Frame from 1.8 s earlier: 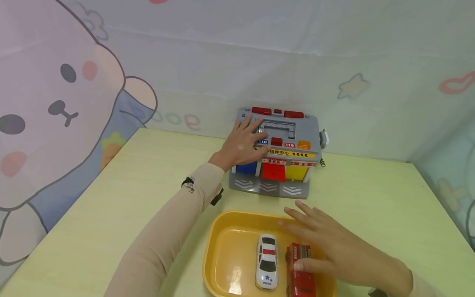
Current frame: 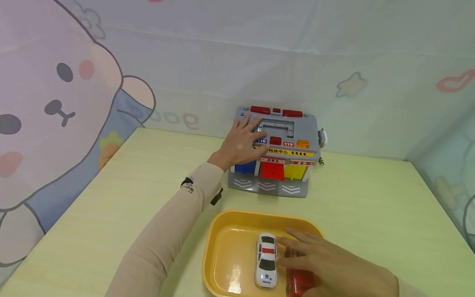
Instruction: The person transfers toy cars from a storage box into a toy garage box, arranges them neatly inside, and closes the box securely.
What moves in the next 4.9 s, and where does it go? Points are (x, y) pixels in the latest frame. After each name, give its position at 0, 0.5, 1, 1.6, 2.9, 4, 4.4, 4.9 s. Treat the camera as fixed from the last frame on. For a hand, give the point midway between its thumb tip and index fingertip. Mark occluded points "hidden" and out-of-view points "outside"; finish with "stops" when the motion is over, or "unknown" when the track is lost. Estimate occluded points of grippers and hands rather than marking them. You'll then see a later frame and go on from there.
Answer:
red toy fire truck: (299, 272) (299, 272) (299, 272) (299, 269) (299, 267) (306, 223) (308, 211) (305, 198)
right hand: (279, 274) (282, 278) (283, 282) (282, 284) (282, 282) (296, 235) (297, 220) (295, 206)

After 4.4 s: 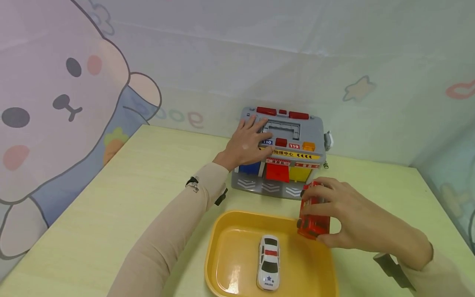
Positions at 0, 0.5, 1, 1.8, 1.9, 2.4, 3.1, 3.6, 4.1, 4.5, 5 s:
red toy fire truck: (314, 214) (311, 201) (304, 200) (296, 201) (295, 201) (290, 201) (283, 202) (275, 199) (272, 196) stops
right hand: (302, 223) (300, 208) (293, 205) (285, 203) (285, 203) (282, 203) (274, 205) (267, 201) (263, 198) (263, 197) (268, 197)

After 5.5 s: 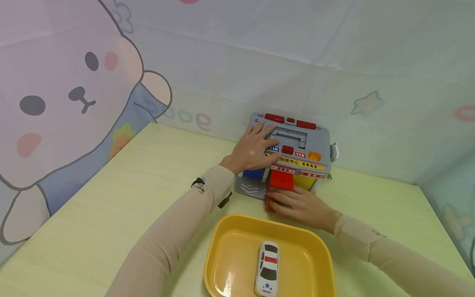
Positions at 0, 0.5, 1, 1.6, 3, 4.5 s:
right hand: (274, 204) (274, 204) (273, 200) (272, 203) (273, 201) (288, 194)

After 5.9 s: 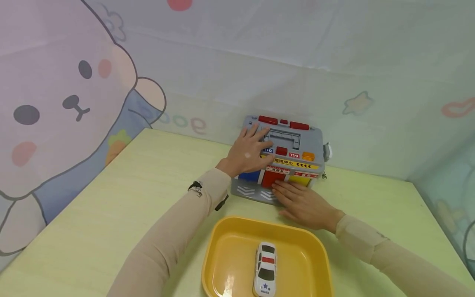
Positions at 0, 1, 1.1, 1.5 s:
right hand: (272, 199) (269, 198) (269, 198) (275, 179)

